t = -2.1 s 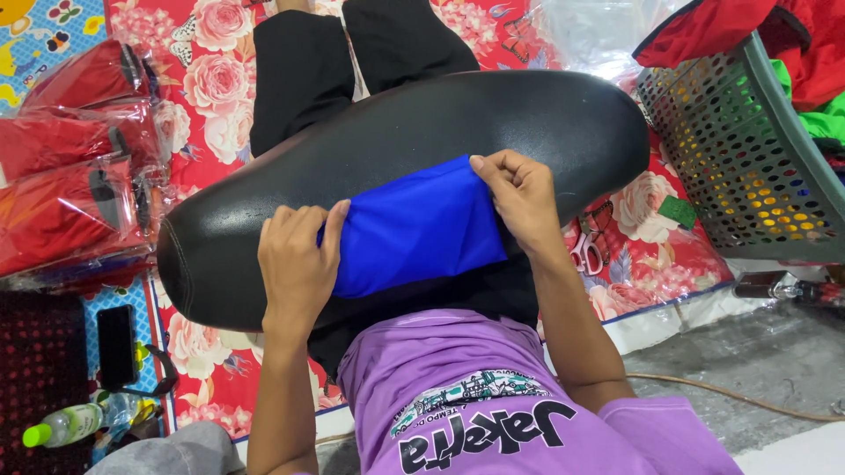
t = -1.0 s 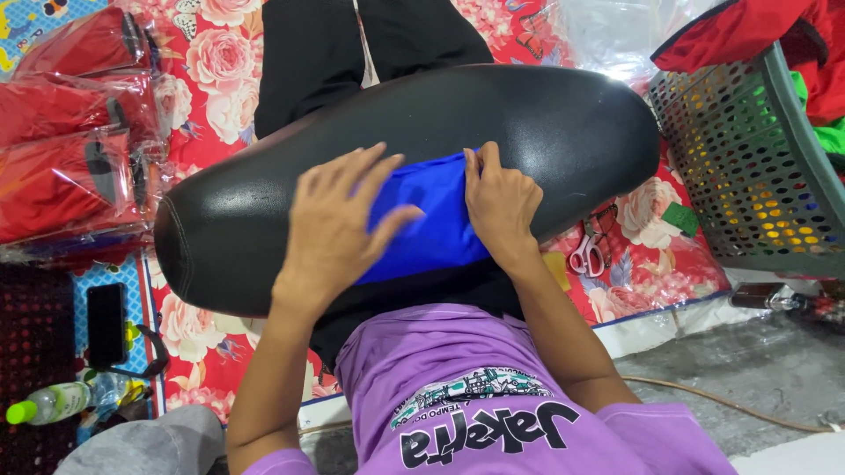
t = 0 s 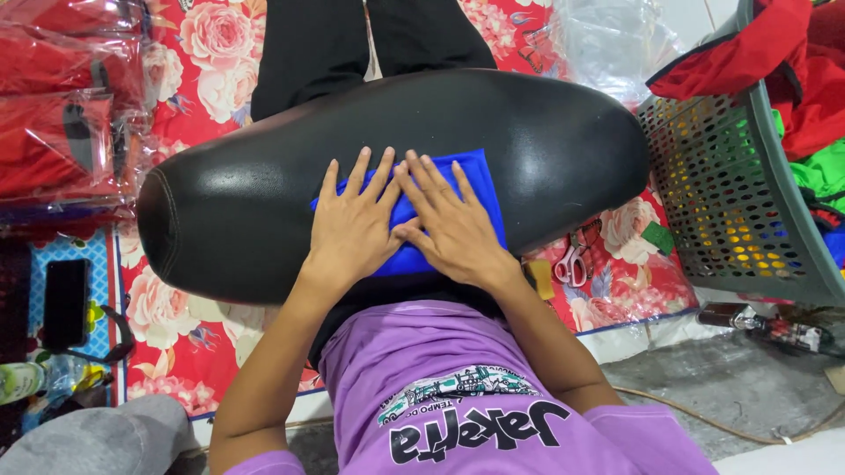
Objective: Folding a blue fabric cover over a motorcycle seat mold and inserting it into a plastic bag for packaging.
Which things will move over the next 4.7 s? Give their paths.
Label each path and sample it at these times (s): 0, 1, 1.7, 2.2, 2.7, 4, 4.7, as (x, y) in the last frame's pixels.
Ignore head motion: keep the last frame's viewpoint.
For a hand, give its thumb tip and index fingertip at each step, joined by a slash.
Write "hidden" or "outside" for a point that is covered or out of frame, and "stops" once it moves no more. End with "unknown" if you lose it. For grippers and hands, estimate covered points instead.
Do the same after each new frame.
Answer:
blue fabric cover: (409, 215) (396, 219) (400, 216) (406, 200) (397, 136) (392, 153) (398, 175)
left hand: (412, 223)/(402, 169) (339, 194)/(330, 178) (348, 213)/(323, 191) (366, 205)/(348, 173) (440, 244)/(455, 239) (418, 240)/(415, 234) (421, 121)/(432, 88)
right hand: (392, 229)/(395, 169) (414, 218)/(420, 164) (415, 218)/(422, 162) (416, 228)/(418, 203) (438, 185)/(443, 202) (429, 246)/(418, 237) (433, 247)/(423, 236)

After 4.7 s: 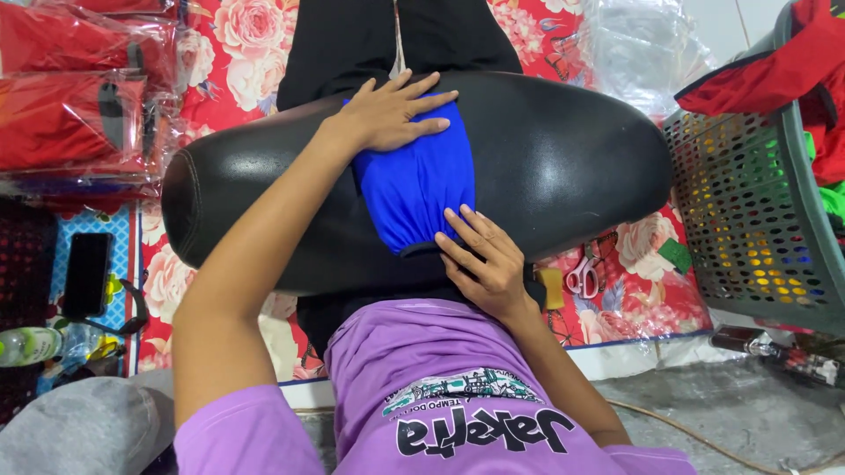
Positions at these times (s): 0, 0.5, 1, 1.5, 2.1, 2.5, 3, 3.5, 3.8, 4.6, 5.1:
clear plastic bag: hidden hidden hidden hidden hidden hidden hidden (607, 76) (603, 78) outside (421, 25)
left hand: (443, 124)/(456, 92) (441, 131)/(453, 92) (434, 136)/(452, 95) (444, 104)/(446, 77) (450, 87)/(440, 71) (448, 81)/(439, 63) (440, 93)/(433, 68) (440, 91)/(427, 63) (437, 96)/(426, 68) (436, 23)/outside outside
right hand: (445, 249)/(437, 238) (397, 191)/(387, 168) (385, 247)/(356, 203) (387, 255)/(367, 192) (437, 285)/(412, 223) unknown

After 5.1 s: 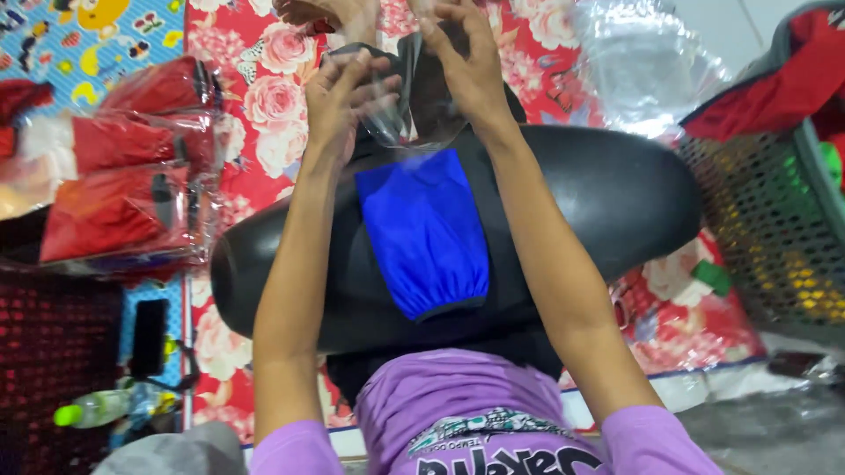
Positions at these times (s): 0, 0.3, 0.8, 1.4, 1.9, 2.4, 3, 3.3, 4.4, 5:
clear plastic bag: (412, 92) (416, 90) (409, 110) (398, 100) (386, 86) (374, 104) (376, 89) (372, 80) (422, 111) (402, 114)
left hand: (368, 56)/(372, 60) (351, 62)/(354, 61) (349, 75)/(342, 52) (342, 78)/(340, 77) (321, 71)/(323, 76) (345, 75)/(347, 76) (360, 62)/(347, 69) (330, 64)/(305, 46) (397, 105)/(397, 96) (394, 101)/(389, 81)
right hand: (427, 27)/(436, 17) (432, 70)/(477, 59) (457, 67)/(470, 67) (462, 63)/(473, 66) (448, 72)/(478, 57) (382, 131)/(393, 131) (371, 160)/(382, 85) (401, 121)/(393, 100) (467, 76)/(469, 75) (398, 119)/(397, 98)

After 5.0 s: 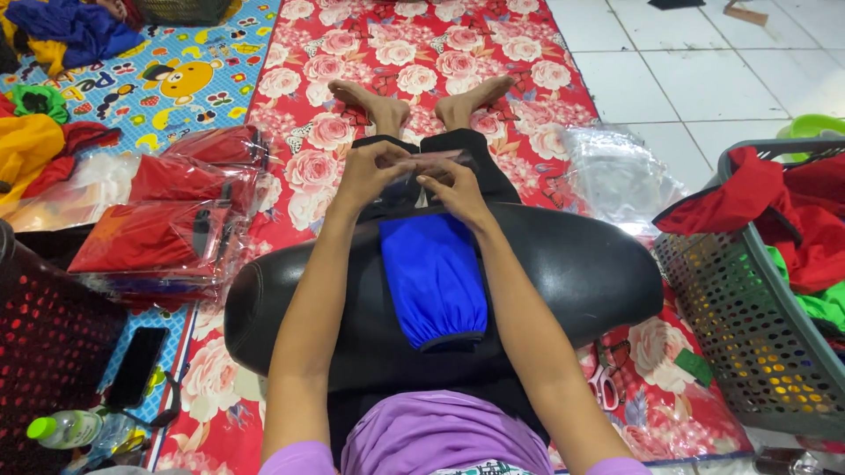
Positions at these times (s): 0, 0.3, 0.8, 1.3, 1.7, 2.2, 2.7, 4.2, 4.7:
left hand: (415, 167)/(413, 153) (435, 172)/(433, 168) (430, 159)/(428, 164) (425, 165)/(423, 160) (423, 172)/(420, 160) (418, 161)/(415, 152) (380, 141)/(373, 138) unknown
right hand: (416, 180)/(417, 166) (432, 162)/(441, 150) (434, 160)/(440, 161) (427, 165)/(434, 164) (417, 169)/(421, 165) (425, 168)/(431, 165) (438, 168)/(445, 166) (434, 349)/(410, 319) (461, 335)/(438, 323)

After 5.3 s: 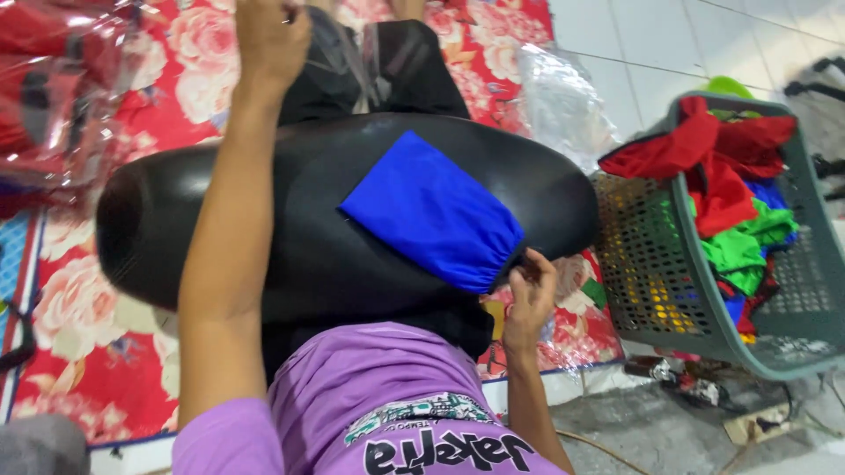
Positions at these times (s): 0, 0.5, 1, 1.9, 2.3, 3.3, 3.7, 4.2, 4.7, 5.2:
blue fabric cover: (436, 215) (431, 220) (465, 246) (501, 257) (533, 232) (474, 228) (478, 234) (462, 234) (454, 212) (452, 217)
clear plastic bag: (346, 59) (350, 49) (346, 58) (414, 58) (375, 129) (387, 132) (379, 132) (390, 136) (386, 132) (384, 130)
left hand: (296, 8)/(294, 15) (292, 7)/outside (286, 14)/outside (374, 101)/(404, 98) (387, 152)/(432, 140) (390, 167)/(443, 140) (394, 169)/(437, 158) (397, 154)/(445, 125) (396, 160)/(436, 118) (372, 176)/(436, 127)
right hand: (517, 274)/(528, 251) (484, 260)/(501, 257) (520, 281)/(522, 266) (547, 290)/(544, 274) (581, 283)/(578, 285) (534, 265)/(528, 276) (525, 271)/(527, 271) (506, 281)/(511, 277) (500, 258)/(505, 254) (489, 246)/(487, 242)

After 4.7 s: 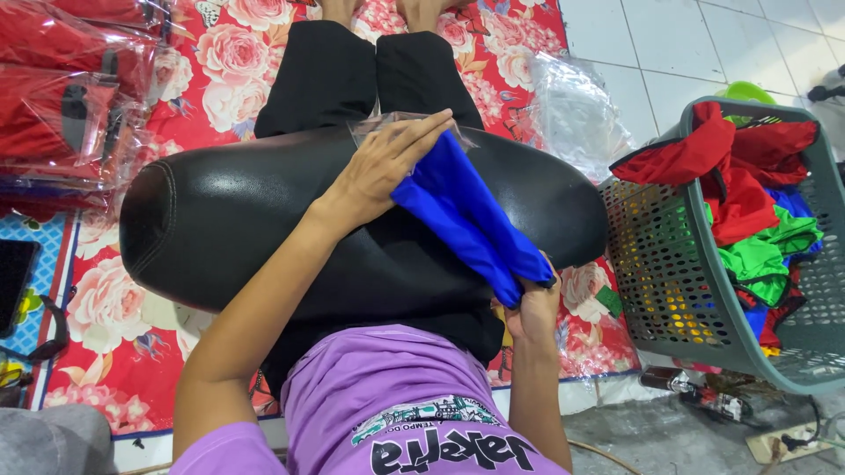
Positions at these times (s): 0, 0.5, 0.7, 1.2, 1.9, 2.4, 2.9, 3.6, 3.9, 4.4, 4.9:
blue fabric cover: (469, 218) (467, 222) (465, 226) (464, 229) (458, 227) (455, 213) (441, 220) (443, 210) (442, 208) (444, 203) (422, 227)
clear plastic bag: (403, 139) (401, 136) (394, 127) (387, 123) (400, 150) (416, 155) (395, 177) (416, 187) (419, 189) (438, 192) (409, 218)
left hand: (412, 166)/(451, 124) (389, 181)/(452, 133) (401, 175)/(451, 141) (443, 196)/(481, 186) (458, 224)/(503, 203) (477, 236)/(522, 212) (464, 236)/(506, 212) (481, 264)/(518, 238) (477, 259)/(514, 231) (499, 279)/(527, 256) (505, 302)/(534, 285)
right hand: (515, 263)/(520, 260) (503, 251)/(502, 246) (498, 252)/(495, 244) (502, 255)/(495, 250) (502, 268)/(511, 253) (485, 263)/(518, 239) (481, 263)/(498, 246) (482, 261)/(496, 241) (497, 254)/(496, 244) (510, 254)/(497, 243) (503, 273)/(492, 258)

